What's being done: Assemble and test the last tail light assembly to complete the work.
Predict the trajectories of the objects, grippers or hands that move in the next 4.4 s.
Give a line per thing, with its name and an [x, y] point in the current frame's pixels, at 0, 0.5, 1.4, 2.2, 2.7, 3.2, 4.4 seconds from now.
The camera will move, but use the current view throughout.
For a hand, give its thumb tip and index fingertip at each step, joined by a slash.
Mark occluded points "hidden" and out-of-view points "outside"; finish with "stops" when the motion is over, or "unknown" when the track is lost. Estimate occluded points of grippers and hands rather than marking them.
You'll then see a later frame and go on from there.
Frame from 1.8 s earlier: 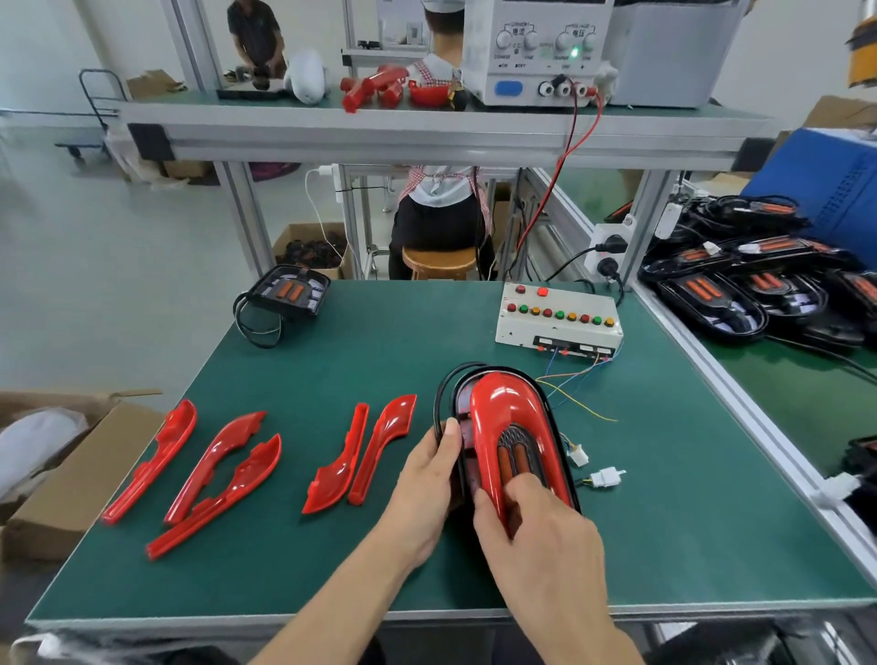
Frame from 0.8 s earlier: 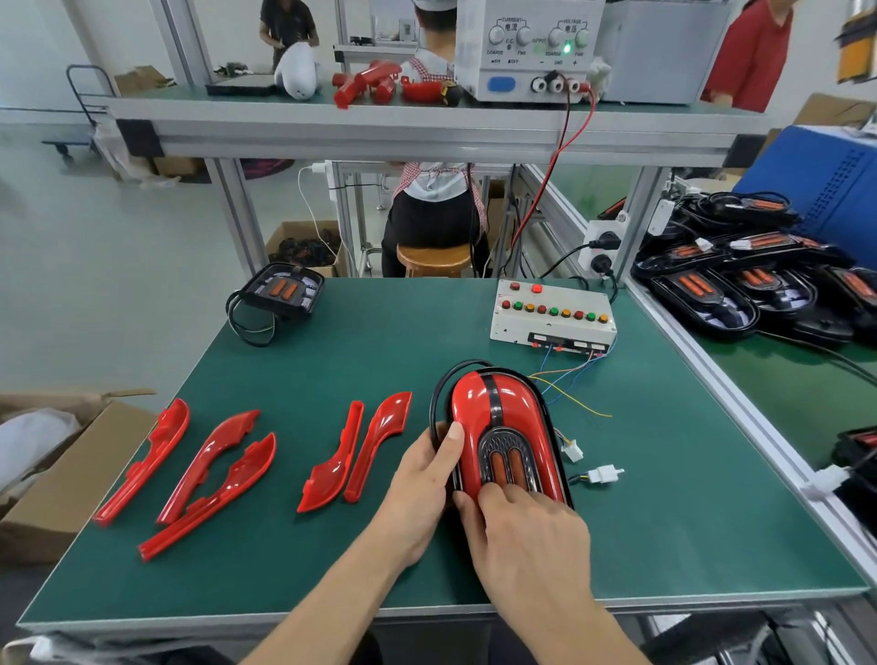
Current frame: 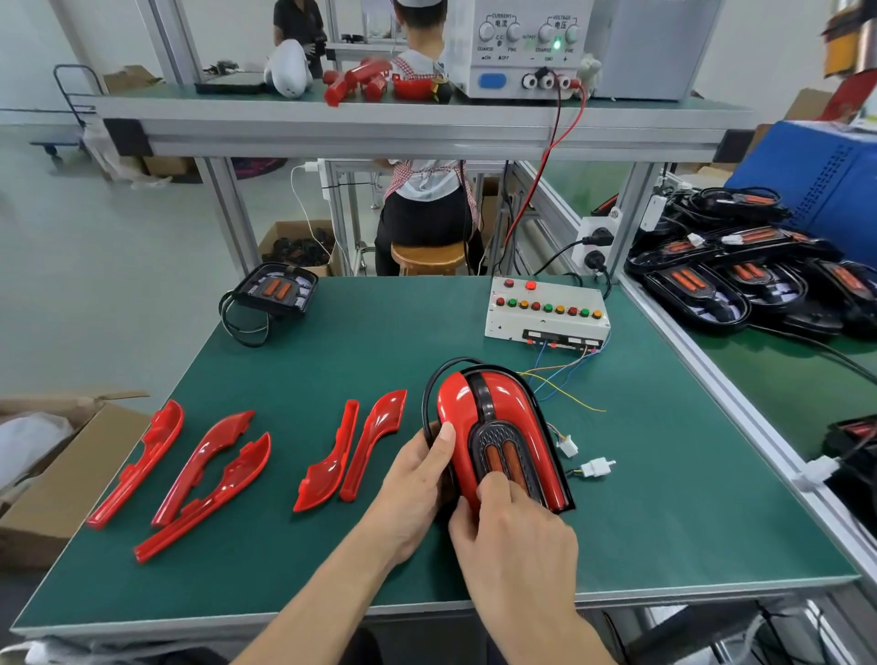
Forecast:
left hand: [456, 417]/[480, 419] [464, 422]/[476, 423] [456, 431]/[476, 427] [481, 426]/[488, 427] [479, 425]/[484, 426] [469, 406]/[485, 419] [484, 408]/[489, 420]
right hand: [461, 529]/[487, 522] [463, 523]/[489, 519] [465, 537]/[495, 543] [466, 543]/[496, 549] [458, 539]/[494, 551] [490, 493]/[584, 416] [484, 490]/[504, 538]

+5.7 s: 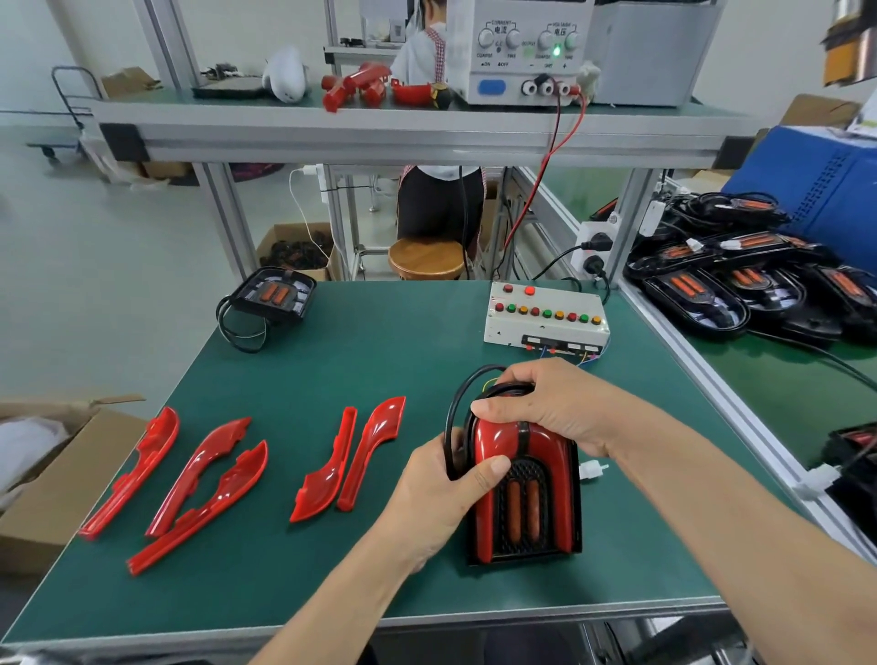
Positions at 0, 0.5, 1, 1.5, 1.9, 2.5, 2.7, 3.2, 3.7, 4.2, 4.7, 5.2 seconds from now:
black and red tail light assembly with cable: [523, 477] [526, 475] [527, 479] [522, 479] [518, 478] [523, 475] [519, 472] [498, 454] [508, 462] stops
curved red lens insert: [488, 466] [491, 464] [492, 464] [485, 469] [480, 468] [489, 472] [486, 469] [464, 451] [468, 460] stops
left hand: [511, 451]/[502, 446] [517, 448]/[505, 442] [516, 456]/[509, 441] [499, 448]/[500, 446] [489, 436]/[500, 438] [493, 434]/[506, 430] [478, 425]/[499, 427] [458, 420]/[473, 423] [447, 428]/[460, 425] [429, 431]/[464, 431] [445, 431]/[462, 429] [441, 428]/[462, 426]
right hand: [470, 412]/[480, 404] [495, 409]/[487, 409] [498, 423]/[484, 419] [486, 413]/[484, 417] [483, 406]/[480, 412] [491, 395]/[484, 410] [482, 396]/[484, 397] [483, 490]/[508, 488] [484, 520]/[508, 523] [482, 510]/[502, 522] [478, 521]/[500, 538] [488, 518]/[505, 525]

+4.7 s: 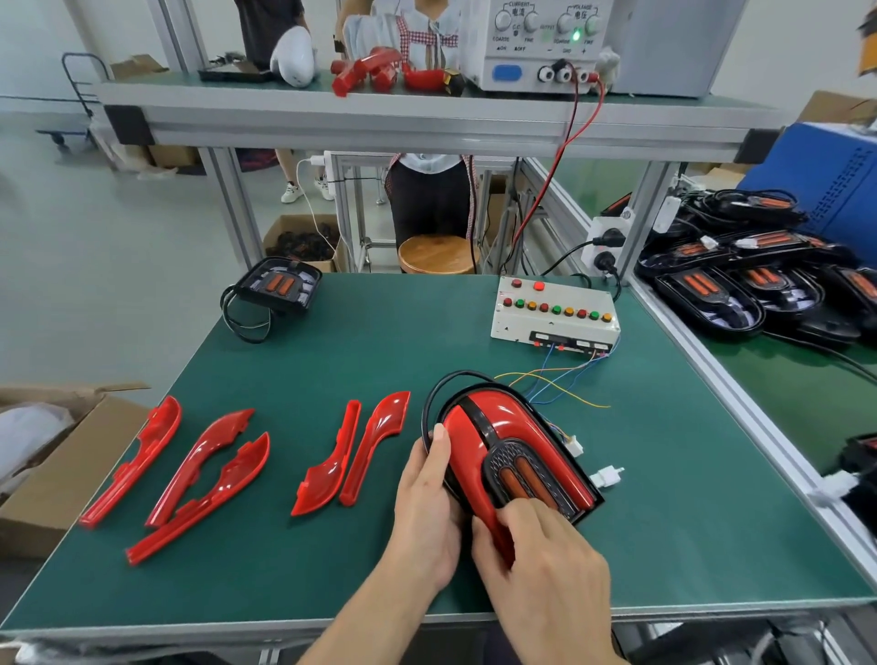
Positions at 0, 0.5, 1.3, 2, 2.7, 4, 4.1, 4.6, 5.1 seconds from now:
black and red tail light assembly with cable: [514, 461] [519, 460] [516, 460] [514, 460] [515, 449] stops
left hand: [451, 427]/[469, 426] [447, 424]/[468, 423] [469, 429]/[474, 427] [481, 441]/[471, 430] [473, 423]/[475, 411] [449, 403]/[483, 406] stops
right hand: [484, 520]/[506, 539] [494, 518]/[511, 526] [493, 518]/[513, 529] [497, 524]/[507, 522] [524, 531]/[569, 528] [515, 509]/[510, 492] [513, 509]/[509, 494] [504, 523]/[507, 503] [500, 515]/[503, 503]

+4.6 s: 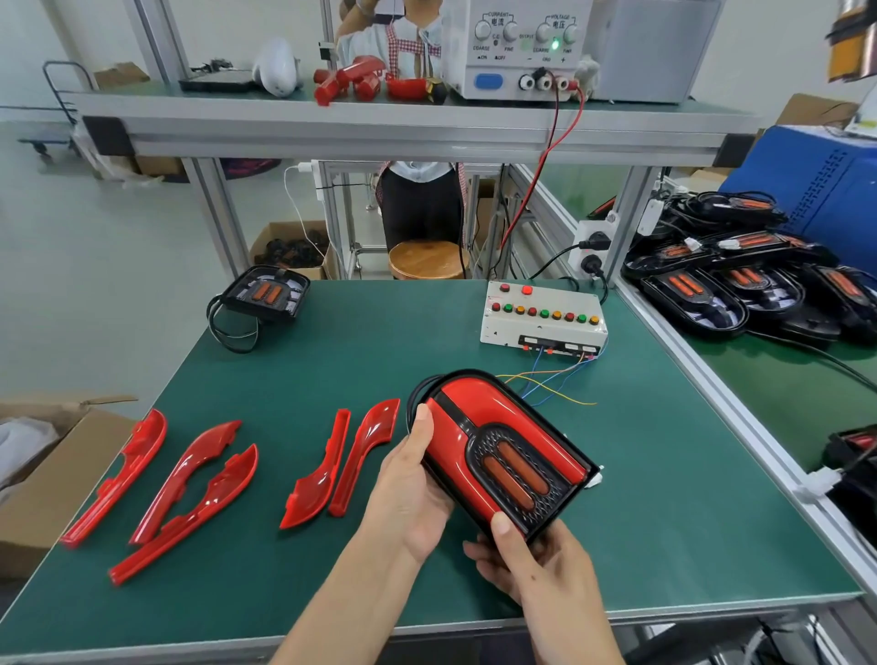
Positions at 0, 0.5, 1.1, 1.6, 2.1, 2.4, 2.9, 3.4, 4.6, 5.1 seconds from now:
black and red tail light assembly with cable: [504, 451] [505, 450] [502, 455] [505, 465] [511, 467] [514, 463] [528, 450] [539, 442] [681, 501] [640, 505]
curved red lens insert: [456, 457] [458, 456] [455, 463] [468, 465] [473, 468] [475, 464] [490, 433] [499, 418] [637, 464] [597, 476]
left hand: [431, 406]/[464, 410] [432, 406]/[467, 411] [431, 406]/[461, 408] [465, 400]/[476, 405] [488, 419]/[487, 395] [489, 412]/[486, 394] [494, 463]/[491, 435] [486, 464]/[499, 462] [443, 425]/[472, 429] [535, 365]/[539, 371]
right hand: [493, 530]/[497, 509] [490, 522]/[494, 510] [487, 530]/[501, 520] [505, 419]/[528, 382] [478, 406]/[487, 393] [479, 393]/[489, 388] [516, 360]/[521, 372] [535, 348]/[537, 365] [681, 426]/[678, 464] [663, 427]/[665, 462]

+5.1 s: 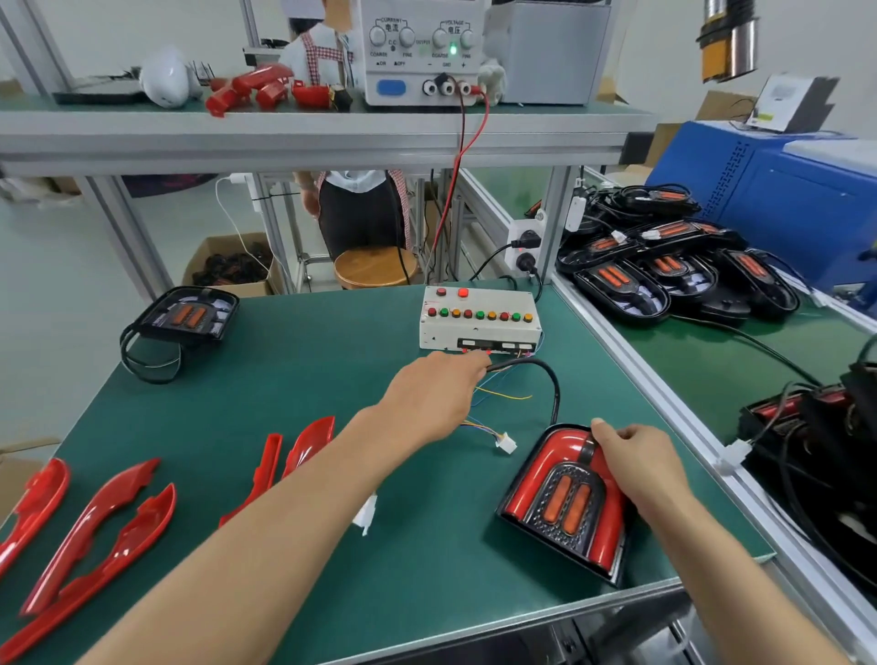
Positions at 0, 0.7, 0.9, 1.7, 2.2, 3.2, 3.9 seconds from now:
white test connector with coloured wires: [506, 443] [506, 443] [506, 443] [510, 441] [503, 369] [501, 381] [488, 402]
left hand: [464, 370]/[470, 375] [521, 378]/[510, 378] [456, 409]/[455, 413] [502, 434]/[506, 423] [495, 370]/[500, 379] [493, 385]/[491, 385] [474, 404]/[482, 390]
right hand: [592, 418]/[597, 451] [529, 360]/[516, 334] [584, 338]/[576, 355] [519, 372]/[530, 388] [529, 367]/[526, 365] [519, 378]/[518, 382] [581, 401]/[571, 384]

